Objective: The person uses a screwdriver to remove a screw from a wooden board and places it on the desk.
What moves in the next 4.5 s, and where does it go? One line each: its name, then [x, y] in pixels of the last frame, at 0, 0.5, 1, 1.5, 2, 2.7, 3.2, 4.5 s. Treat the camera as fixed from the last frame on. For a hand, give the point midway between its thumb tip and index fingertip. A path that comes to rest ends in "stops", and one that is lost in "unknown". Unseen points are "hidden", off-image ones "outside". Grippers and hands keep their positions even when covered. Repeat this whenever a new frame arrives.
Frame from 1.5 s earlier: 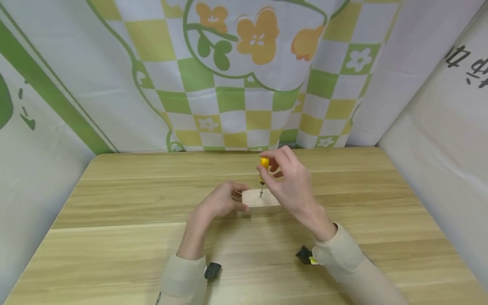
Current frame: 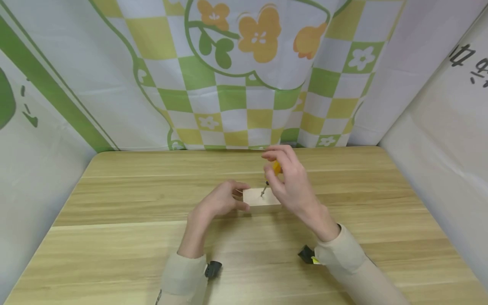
yellow-handled screwdriver: [271, 175] [273, 177] [273, 178] [282, 172] [297, 170] [304, 171] [311, 176] [318, 190]
small metal screw: [262, 195] [259, 194] [259, 194] [259, 194] [262, 194] [260, 192] [246, 181] [232, 200]
left hand: [244, 196] [244, 196] [244, 197] [250, 193] [257, 193] [255, 189] [244, 182] [225, 192]
right hand: [258, 161] [261, 163] [262, 165] [276, 161] [290, 161] [298, 169] [305, 179] [314, 192]

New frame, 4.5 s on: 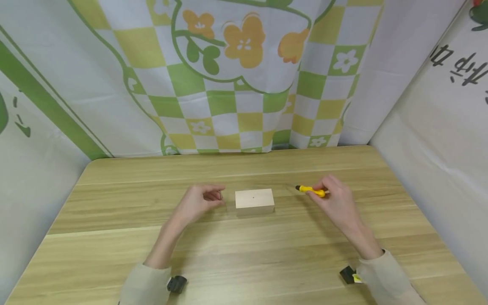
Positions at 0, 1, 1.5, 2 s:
yellow-handled screwdriver: [308, 190] [305, 194] [304, 200] [300, 204]
left hand: [218, 195] [217, 207] stops
right hand: [304, 192] [302, 196] [299, 202] [294, 209]

